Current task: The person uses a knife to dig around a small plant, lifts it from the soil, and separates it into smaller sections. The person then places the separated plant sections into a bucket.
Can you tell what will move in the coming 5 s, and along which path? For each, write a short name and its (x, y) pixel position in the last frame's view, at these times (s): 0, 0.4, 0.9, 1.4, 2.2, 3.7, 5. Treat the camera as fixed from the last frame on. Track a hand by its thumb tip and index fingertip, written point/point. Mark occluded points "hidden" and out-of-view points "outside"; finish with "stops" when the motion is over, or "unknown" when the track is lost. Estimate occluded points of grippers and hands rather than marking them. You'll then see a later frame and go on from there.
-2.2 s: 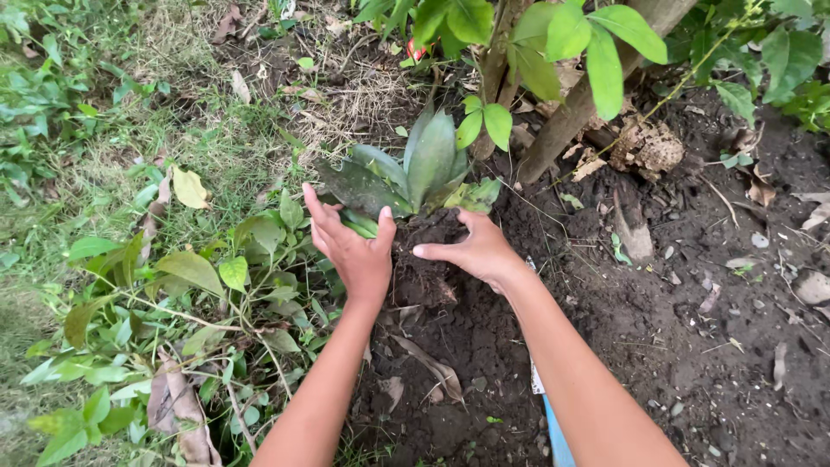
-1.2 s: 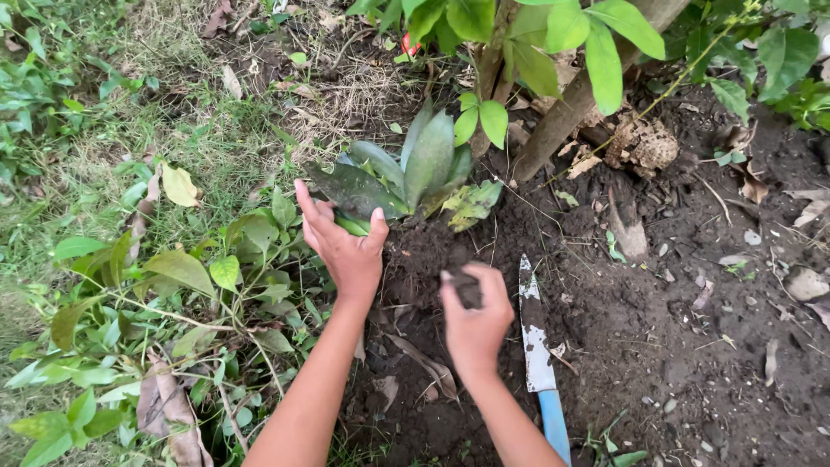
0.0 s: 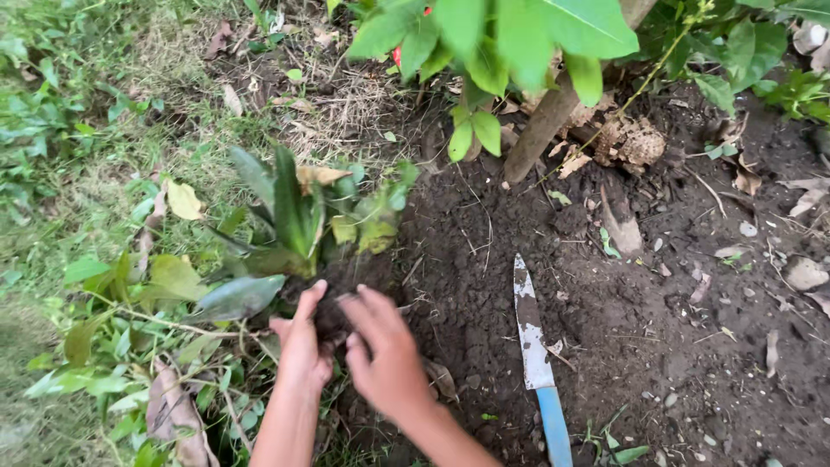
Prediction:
green snake plant clump: (309, 249) (310, 244) (316, 241) (312, 235) (320, 231) stops
left hand: (317, 285)/(285, 308) (322, 282)/(291, 297) (317, 277)/(287, 302) (318, 272)/(295, 293) (315, 271)/(300, 291) (298, 275)/(296, 308) (294, 281)/(309, 276)
right hand: (357, 337)/(352, 295) (345, 308)/(380, 237) (342, 300)/(377, 251) (341, 308)/(368, 285) (344, 279)/(372, 248) (345, 293)/(361, 281) (328, 319)/(340, 256)

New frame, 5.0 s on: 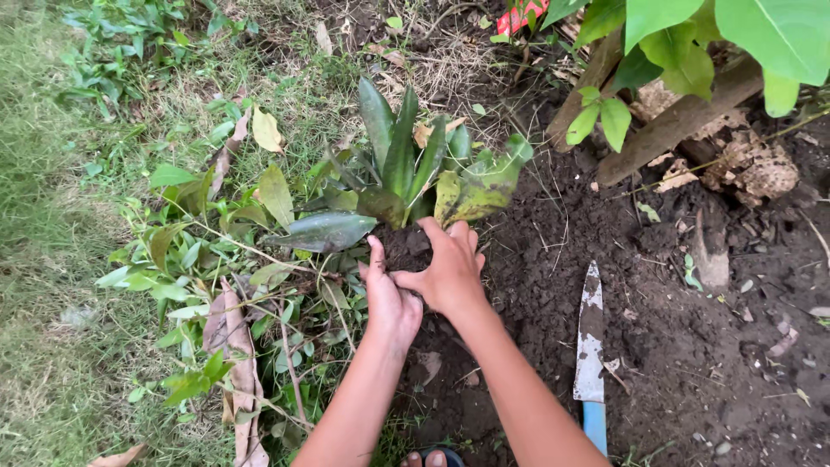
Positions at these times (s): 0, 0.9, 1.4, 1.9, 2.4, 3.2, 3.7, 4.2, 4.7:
green snake plant clump: (402, 195) (416, 201) (416, 201) (407, 204) (412, 205) (387, 229) (414, 232) (464, 232) (449, 234)
left hand: (369, 237)/(377, 235) (415, 306)/(418, 223) (416, 306)/(427, 226) (404, 312)/(416, 271) (405, 316)/(423, 227) (405, 293)/(380, 269) (373, 286)/(385, 269) (432, 276)/(421, 258) (470, 314)/(424, 273)
right hand: (396, 284)/(420, 223) (408, 290)/(426, 273) (410, 303)/(453, 229) (422, 291)/(442, 238) (427, 290)/(456, 258) (412, 281)/(404, 275) (455, 290)/(479, 290) (521, 274)/(509, 289) (494, 289)/(499, 296)

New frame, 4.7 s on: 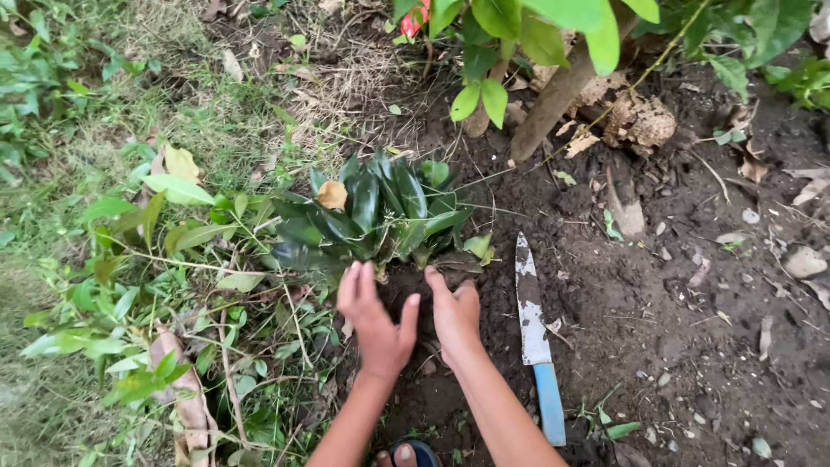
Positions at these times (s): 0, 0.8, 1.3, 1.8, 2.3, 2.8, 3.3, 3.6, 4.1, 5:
knife with blue handle: (534, 339) (534, 339) (534, 339) (534, 339) (534, 339) (534, 339) (534, 339) (537, 333) (546, 336) (511, 276)
green snake plant clump: (383, 227) (394, 204) (395, 206) (399, 200) (398, 200) (399, 200) (398, 200) (401, 200) (390, 211) (375, 188)
left hand: (408, 297)/(357, 267) (386, 221)/(364, 182) (376, 215)/(358, 176) (379, 205)/(363, 165) (377, 204)/(360, 165) (377, 205)/(362, 164) (377, 210)/(361, 169) (380, 216)/(362, 176) (432, 257)/(379, 211) (395, 233)/(359, 166)
right hand: (432, 271)/(441, 276) (432, 232)/(446, 232) (429, 243)/(447, 236) (420, 297)/(453, 267) (404, 264)/(440, 221) (399, 292)/(427, 234) (500, 297)/(514, 299) (518, 295)/(550, 280) (527, 290)/(539, 288) (465, 262)/(463, 251)

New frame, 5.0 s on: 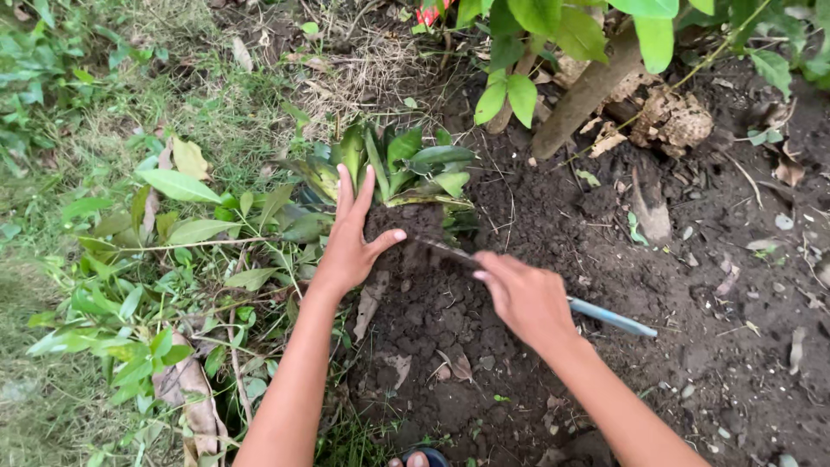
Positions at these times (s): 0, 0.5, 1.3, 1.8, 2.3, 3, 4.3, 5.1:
knife with blue handle: (532, 288) (527, 282) (513, 272) (501, 300) (488, 289) (501, 292) (514, 281) (554, 323)
green snake plant clump: (385, 188) (382, 188) (386, 193) (388, 192) (386, 192) (381, 194) (385, 197) (387, 205)
left hand: (406, 236)/(369, 164) (396, 228)/(365, 168) (397, 224)/(378, 178) (394, 221)/(377, 178) (385, 212)/(373, 179) (382, 214)/(374, 183) (387, 213)/(379, 183) (384, 269)/(377, 186)
right hand: (480, 269)/(479, 256) (480, 271)/(476, 255) (451, 258)/(463, 257) (444, 304)/(457, 305) (436, 256)/(448, 262) (437, 261)/(446, 256) (445, 269)/(465, 267) (457, 285)/(474, 271)

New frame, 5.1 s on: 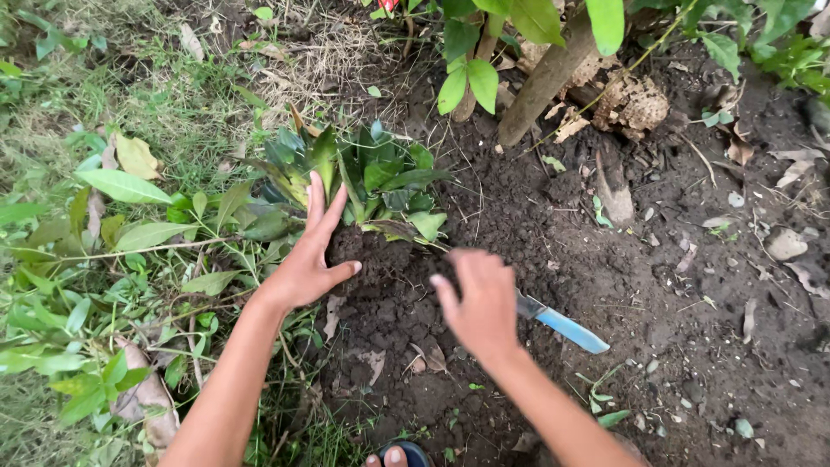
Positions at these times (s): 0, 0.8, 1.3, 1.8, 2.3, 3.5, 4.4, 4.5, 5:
green snake plant clump: (357, 201) (340, 204) (340, 195) (435, 193) (691, 222) (738, 308) (712, 296) (713, 295) (701, 293)
left hand: (356, 267)/(344, 181) (296, 253)/(273, 244) (338, 220)/(306, 219) (442, 243)/(423, 224) (642, 259)/(544, 233) (741, 355)/(710, 333) (683, 323)/(673, 316) (681, 324)/(673, 322) (684, 323)/(678, 323)
right hand: (431, 280)/(448, 264) (401, 267)/(416, 260) (358, 230)/(398, 237) (479, 249)/(476, 241) (729, 259)/(689, 265) (757, 368)/(725, 362) (780, 369)/(765, 368) (760, 358)/(761, 363) (772, 359)/(745, 350)

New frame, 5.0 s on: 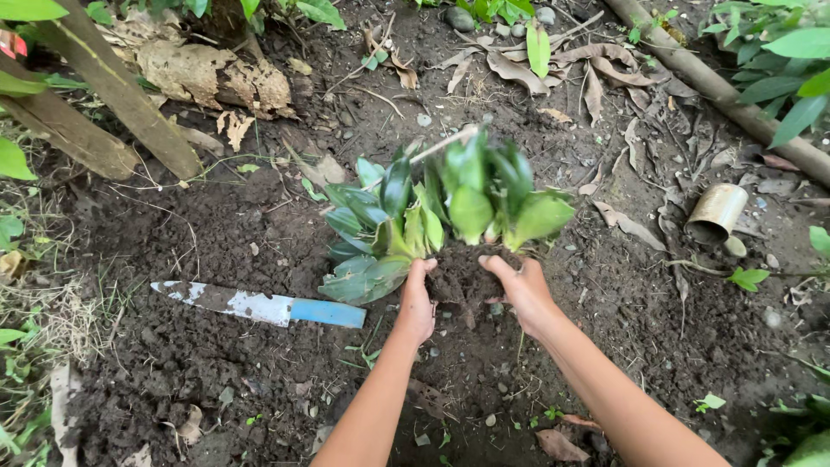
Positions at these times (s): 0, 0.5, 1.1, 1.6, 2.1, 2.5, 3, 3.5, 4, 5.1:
green snake plant clump: (421, 231) (394, 239) (373, 247) (194, 241) (124, 375) (310, 268) (398, 230) (380, 233) (387, 253) (380, 253)
smaller snake plant section: hidden (510, 219) (503, 221) (443, 209) (232, 216) (172, 236) stops
left hand: (429, 261)/(441, 258) (446, 277)/(433, 281) (397, 281)/(405, 273) (223, 276)/(233, 266) (167, 394)/(170, 364) (328, 313)/(330, 288) (397, 269)/(404, 248) (403, 267)/(399, 254) (391, 290)/(393, 290) (372, 298)/(376, 288)
right hand: (485, 259)/(484, 256) (485, 275)/(501, 265) (499, 272)/(499, 263) (450, 267)/(454, 245) (258, 268)/(281, 223) (357, 318)/(356, 290) (431, 286)/(425, 264) (421, 277)/(420, 256) (421, 293)/(412, 291) (413, 298)/(410, 298)

